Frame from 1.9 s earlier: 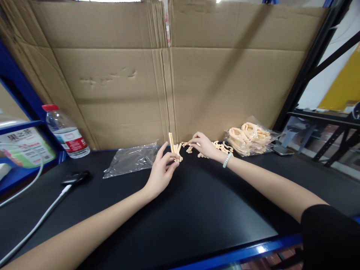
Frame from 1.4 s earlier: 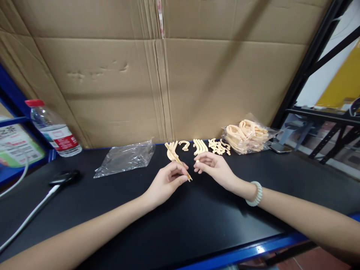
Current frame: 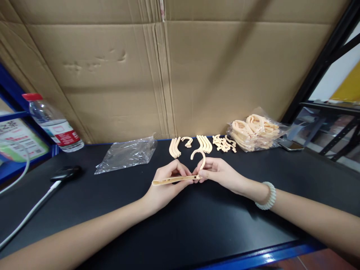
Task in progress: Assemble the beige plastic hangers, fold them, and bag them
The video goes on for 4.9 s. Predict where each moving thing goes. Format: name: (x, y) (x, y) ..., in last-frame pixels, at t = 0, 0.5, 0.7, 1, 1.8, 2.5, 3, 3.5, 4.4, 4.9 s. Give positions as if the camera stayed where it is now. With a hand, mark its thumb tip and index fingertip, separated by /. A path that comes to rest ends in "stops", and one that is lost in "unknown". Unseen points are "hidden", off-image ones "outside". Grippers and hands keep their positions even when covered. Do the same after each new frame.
beige plastic hanger arm: (174, 179) (174, 176) (174, 176) (173, 173) (170, 163) (166, 162) (170, 164) stops
beige plastic hanger hook: (200, 157) (199, 158) (200, 158) (199, 159) (182, 157) (186, 154) (187, 157) (186, 164) stops
beige plastic hanger arm: (200, 143) (200, 143) (200, 143) (200, 143) (200, 143) (204, 140) (202, 150) (212, 152) (207, 160) (207, 160)
left hand: (195, 179)/(185, 180) (197, 180)/(185, 180) (197, 180)/(184, 180) (199, 179)/(184, 179) (194, 171)/(187, 169) (192, 171)/(188, 170) (195, 175)/(189, 173) (195, 179)/(190, 176) (196, 181)/(191, 179) (196, 181)/(191, 179)
right hand: (196, 173)/(197, 173) (193, 175)/(198, 174) (195, 175)/(200, 173) (194, 174)/(200, 174) (202, 152)/(199, 149) (210, 146)/(202, 147) (205, 162)/(204, 151) (199, 171)/(199, 160) (197, 175)/(194, 166) (197, 174)/(194, 166)

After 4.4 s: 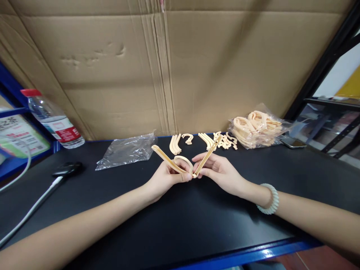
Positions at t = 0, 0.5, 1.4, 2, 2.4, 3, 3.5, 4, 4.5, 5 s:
beige plastic hanger arm: (170, 161) (170, 161) (169, 163) (170, 159) (169, 156) (181, 165) (184, 161) (183, 158) stops
beige plastic hanger hook: (185, 161) (185, 160) (184, 162) (185, 157) (183, 150) (192, 149) (192, 150) (193, 146) stops
beige plastic hanger arm: (207, 156) (207, 156) (207, 157) (204, 154) (208, 158) (212, 164) (212, 159) (212, 156) stops
left hand: (195, 177)/(191, 175) (195, 178)/(191, 175) (195, 176)/(191, 175) (194, 174)/(188, 173) (191, 165)/(181, 158) (173, 155)/(168, 152) (174, 165)/(177, 164) (174, 165)/(180, 161) (171, 163)/(177, 157) (165, 160)/(171, 155)
right hand: (197, 171)/(194, 162) (197, 170)/(194, 162) (197, 171)/(196, 167) (196, 174)/(196, 168) (206, 154)/(208, 151) (220, 163)/(220, 161) (224, 159)/(222, 160) (222, 156)/(220, 157) (221, 156)/(220, 156) (229, 152)/(226, 155)

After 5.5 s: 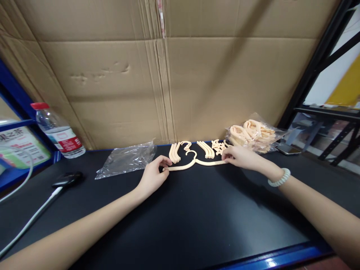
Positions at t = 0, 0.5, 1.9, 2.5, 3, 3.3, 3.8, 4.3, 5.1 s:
beige plastic hanger arm: (170, 153) (170, 153) (166, 153) (166, 154) (164, 159) (162, 157) (161, 158) (171, 162) (180, 171)
beige plastic hanger hook: (186, 144) (186, 144) (182, 145) (188, 132) (199, 147) (204, 150) (211, 153) (212, 159) (207, 157)
left hand: (166, 169)/(172, 165) (165, 170)/(171, 164) (164, 164)/(171, 167) (156, 165)/(166, 166) (163, 162)/(167, 167) (164, 160)/(166, 165) (154, 161)/(162, 155) (174, 163)/(177, 152) (186, 173)/(179, 171)
right hand: (228, 159)/(225, 163) (231, 151)/(225, 154) (187, 149)/(183, 148) (198, 131)/(199, 132) (211, 150)/(210, 148) (212, 152)/(208, 154) (206, 160)/(206, 154) (203, 167)/(202, 165) (202, 173)/(202, 173)

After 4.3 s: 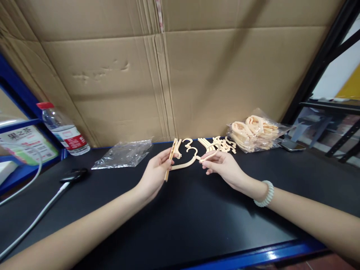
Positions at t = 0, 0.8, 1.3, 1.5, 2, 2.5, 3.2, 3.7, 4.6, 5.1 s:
beige plastic hanger arm: (171, 159) (178, 167) (180, 172) (179, 172) (181, 173) (179, 169) (173, 165) (170, 167) (167, 166) (173, 170)
beige plastic hanger hook: (209, 155) (204, 153) (201, 153) (202, 153) (204, 154) (198, 156) (198, 157) (201, 158) (198, 155) (192, 162)
beige plastic hanger arm: (204, 144) (204, 144) (204, 144) (204, 144) (204, 144) (204, 144) (204, 144) (204, 143) (198, 149) (190, 153)
left hand: (174, 160)/(177, 149) (185, 169)/(178, 167) (187, 172)/(181, 174) (187, 172)/(181, 173) (191, 174)/(183, 174) (187, 168)/(180, 166) (192, 173)/(184, 171) (193, 173)/(183, 173) (189, 170)/(179, 170) (198, 181)/(197, 178)
right hand: (202, 164)/(202, 162) (201, 170)/(201, 169) (200, 169)/(200, 169) (200, 170)/(201, 170) (200, 170)/(203, 169) (198, 168)/(200, 172) (208, 148)/(206, 151) (207, 152)/(202, 155) (203, 158)/(201, 158) (200, 161)/(196, 162)

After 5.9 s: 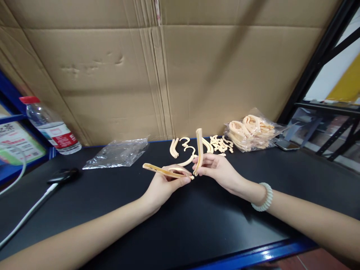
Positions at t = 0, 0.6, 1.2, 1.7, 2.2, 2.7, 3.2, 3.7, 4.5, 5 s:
beige plastic hanger arm: (166, 173) (166, 173) (165, 171) (165, 167) (164, 164) (174, 164) (182, 171) (180, 168) stops
beige plastic hanger hook: (181, 170) (180, 172) (178, 171) (179, 164) (176, 156) (190, 148) (192, 154) (191, 153) (188, 153) (187, 153)
beige plastic hanger arm: (200, 152) (198, 158) (200, 162) (201, 159) (207, 168) (210, 167) (211, 165) stops
left hand: (193, 179)/(191, 178) (193, 182)/(192, 180) (190, 181)/(187, 180) (191, 177)/(184, 177) (187, 168)/(180, 172) (174, 163)/(168, 161) (180, 175)/(185, 173) (172, 169)/(178, 166) (171, 166)/(176, 163) (162, 154)/(169, 150)
right hand: (195, 172)/(193, 163) (194, 174)/(191, 168) (193, 177)/(192, 173) (192, 177)/(193, 175) (212, 170)/(210, 164) (218, 168)/(217, 171) (219, 162)/(215, 162) (215, 161)/(210, 160) (214, 157)/(211, 155) (206, 148)/(204, 151)

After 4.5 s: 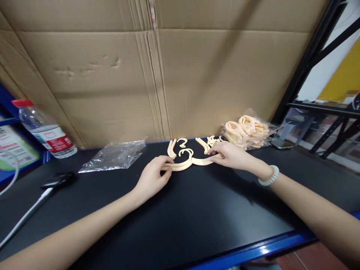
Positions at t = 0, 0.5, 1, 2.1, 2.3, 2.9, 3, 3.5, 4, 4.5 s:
beige plastic hanger arm: (169, 150) (169, 150) (169, 150) (164, 151) (159, 151) (181, 158) (177, 161) (164, 156) (171, 170) (173, 168)
beige plastic hanger hook: (183, 142) (183, 142) (181, 143) (192, 143) (198, 145) (199, 152) (196, 150) (199, 154) (198, 155) (196, 156)
left hand: (169, 168)/(173, 164) (160, 156)/(167, 152) (158, 157)/(169, 154) (158, 160)/(165, 161) (158, 156)/(162, 158) (178, 167)/(177, 164) (177, 165)/(177, 160) (177, 164)/(174, 162) (183, 173)/(181, 172) (184, 173)/(184, 171)
right hand: (211, 157)/(208, 155) (203, 149)/(201, 151) (181, 146)/(178, 144) (202, 137)/(202, 138) (210, 139)/(208, 140) (204, 153)/(204, 151) (201, 158)/(202, 152) (199, 164)/(201, 160) (196, 165)/(197, 167) (196, 167)/(198, 168)

